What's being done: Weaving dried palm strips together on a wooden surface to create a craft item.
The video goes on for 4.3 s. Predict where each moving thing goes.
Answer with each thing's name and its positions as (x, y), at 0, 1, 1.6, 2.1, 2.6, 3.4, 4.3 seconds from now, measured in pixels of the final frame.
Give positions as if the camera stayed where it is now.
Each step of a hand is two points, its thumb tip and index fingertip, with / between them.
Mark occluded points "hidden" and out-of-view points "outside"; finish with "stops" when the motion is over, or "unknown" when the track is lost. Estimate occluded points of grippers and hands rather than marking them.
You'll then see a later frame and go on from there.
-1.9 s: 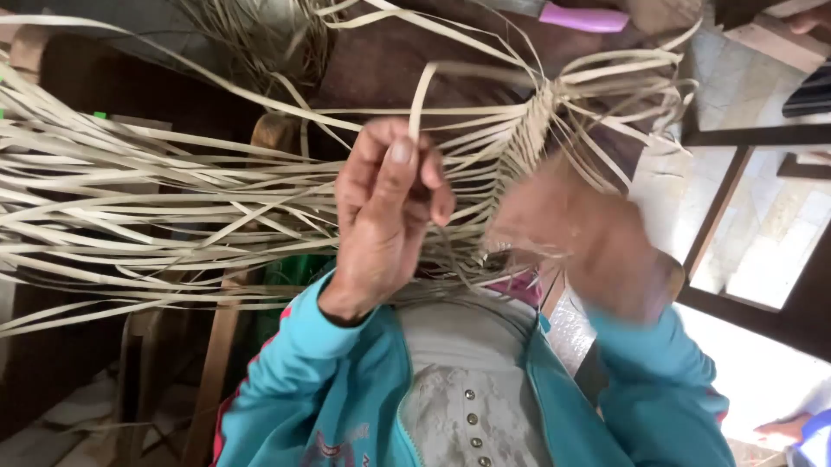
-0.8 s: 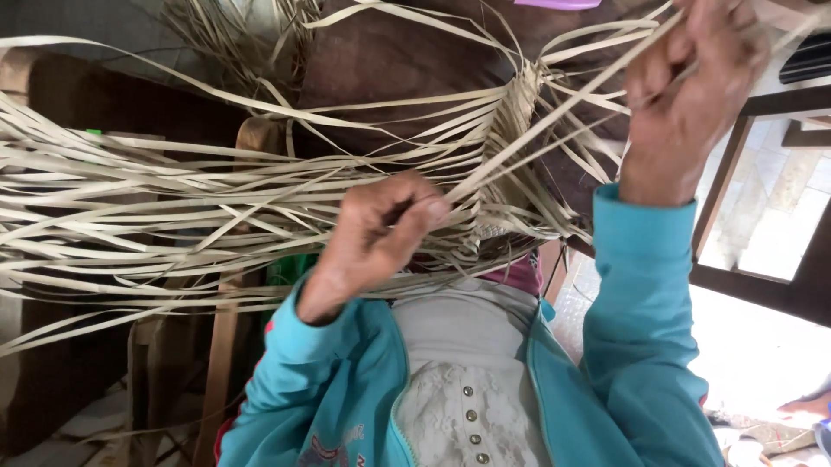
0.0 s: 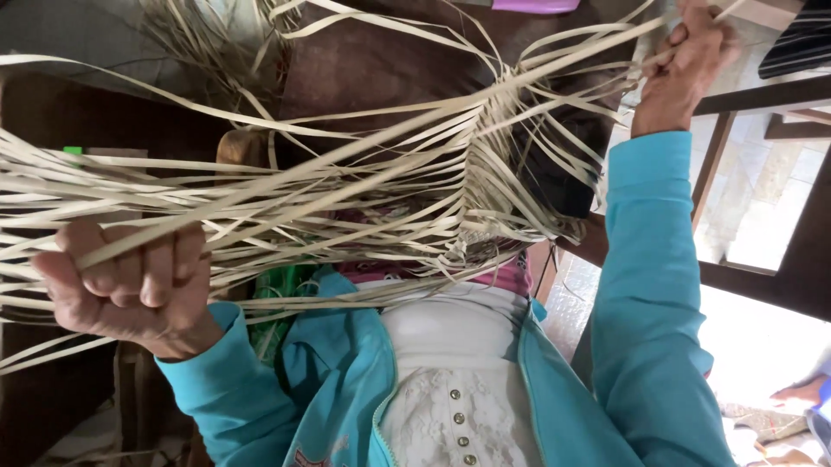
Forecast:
single dried palm strip: (390, 134) (381, 126) (388, 126) (457, 124) (556, 121) hidden hidden
left hand: (40, 257)/(97, 291) (26, 254)/(40, 288) (37, 252)/(39, 280) (373, 208)/(390, 172) (541, 169)/(537, 194) (520, 73)/(455, 102) (548, 89)/(531, 69)
right hand: (693, 12)/(710, 26) (716, 17)/(706, 29) (737, 25)/(730, 42) unknown

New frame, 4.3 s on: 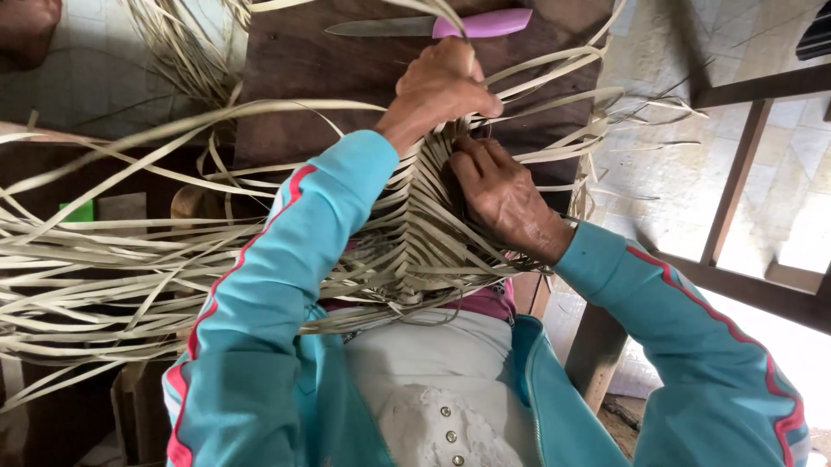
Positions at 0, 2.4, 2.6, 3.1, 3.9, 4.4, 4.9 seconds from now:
woven palm piece with long loose strands: (426, 201) (439, 202) (443, 212) (441, 201) (443, 217) (444, 212) (447, 218)
left hand: (496, 118)/(478, 96) (439, 117)/(404, 69) (431, 122)/(406, 114) (401, 130)/(386, 160) (405, 142)/(394, 143) (391, 155)/(390, 151) (401, 146)/(405, 145)
right hand: (474, 163)/(457, 160) (479, 124)/(476, 141) (458, 116)/(455, 120) (441, 101)/(440, 96) (422, 112)/(413, 112) (403, 133)/(406, 126) (427, 151)/(426, 154)

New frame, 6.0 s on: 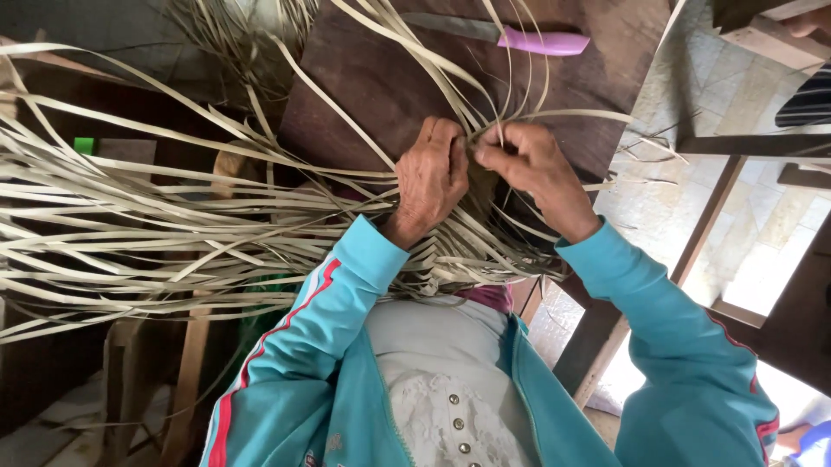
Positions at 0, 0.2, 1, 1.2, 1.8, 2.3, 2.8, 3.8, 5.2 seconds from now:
woven palm piece with long loose strands: (465, 221) (465, 217) (471, 219) (471, 219) (478, 230) stops
left hand: (458, 141)/(458, 142) (457, 163)/(458, 147) (467, 149)/(468, 140) (471, 146)/(469, 139) (478, 150)/(472, 145) (485, 157)/(479, 154) (488, 155)/(478, 148) (490, 151)/(489, 149) (501, 149)/(484, 153)
right hand: (475, 145)/(475, 154) (474, 130)/(473, 142) (497, 144)/(489, 134) (499, 151)/(493, 147) (500, 168)/(519, 165) (499, 144)/(498, 157) (497, 142)/(498, 131) (510, 170)/(523, 162) (526, 133)/(524, 126)

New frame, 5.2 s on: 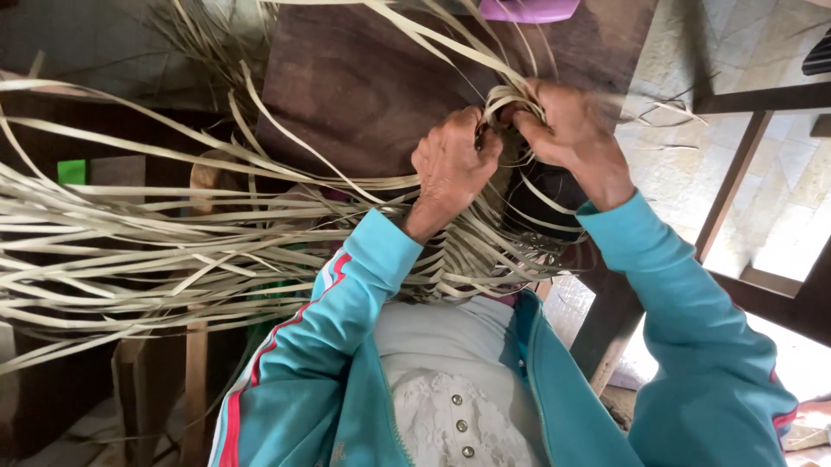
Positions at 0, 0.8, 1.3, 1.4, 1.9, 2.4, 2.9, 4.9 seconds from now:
woven palm piece with long loose strands: (475, 218) (479, 218) (480, 220) (480, 221) (485, 245) (473, 264) (471, 227) hidden
left hand: (489, 134)/(471, 140) (489, 139)/(480, 142) (495, 140)/(487, 135) (496, 140)/(487, 135) (499, 171)/(499, 152) (520, 185)/(509, 167) (491, 139)/(477, 141) unknown
right hand: (515, 115)/(513, 107) (512, 150)/(510, 142) (535, 146)/(546, 114) (574, 123)/(553, 113) (557, 57)/(549, 93) (350, 6)/outside (405, 360)/(428, 317) (553, 232)/(582, 176)

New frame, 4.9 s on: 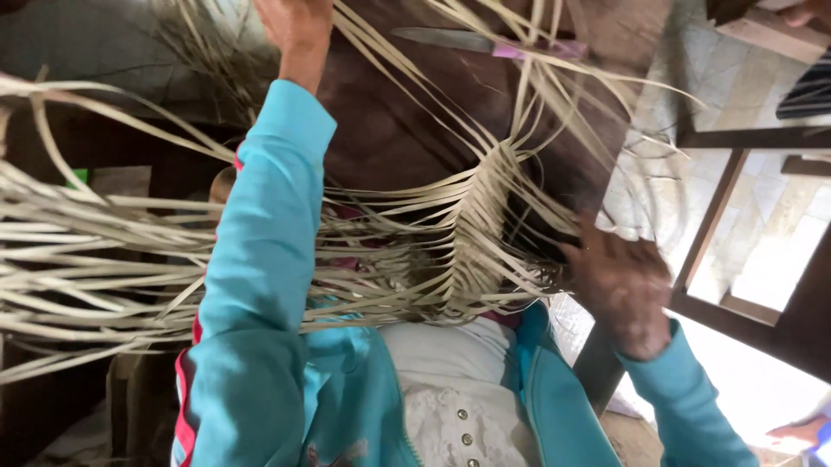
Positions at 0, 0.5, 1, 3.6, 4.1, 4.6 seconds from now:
knife with pink handle: (490, 45) (490, 45) (490, 45) (490, 45) (490, 45) (520, 61)
single dried palm strip: hidden hidden hidden (574, 301) (429, 330) (434, 327)
right hand: (558, 253)/(588, 201) (642, 225)/(663, 219) (459, 317)/(459, 307) unknown

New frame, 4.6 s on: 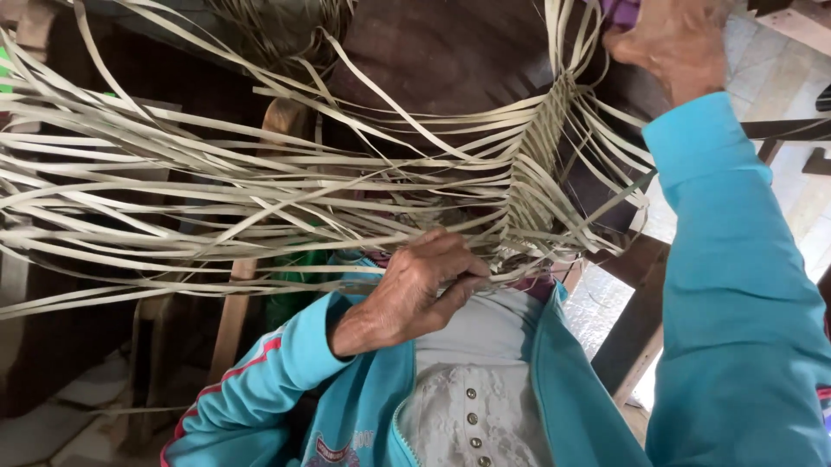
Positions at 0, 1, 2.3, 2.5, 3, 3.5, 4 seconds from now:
knife with pink handle: (608, 8) (559, 266) (753, 310) (763, 266) (547, 275) (649, 225) (636, 210)
single dried palm strip: (506, 276) (580, 196) (567, 226) (587, 94) (622, 210) (496, 170) (458, 93)
left hand: (483, 279)/(484, 279) (502, 236)/(512, 239) (362, 198)/(375, 197) (369, 171)/(391, 194) (543, 267)/(532, 262) (321, 143)/(324, 157) (488, 152)/(496, 144)
right hand: (614, 41)/outside (554, 285)/(552, 299) (796, 288)/(759, 287) outside/(819, 233) (550, 237)/(542, 282) (679, 207)/(649, 250) (663, 206)/(623, 239)

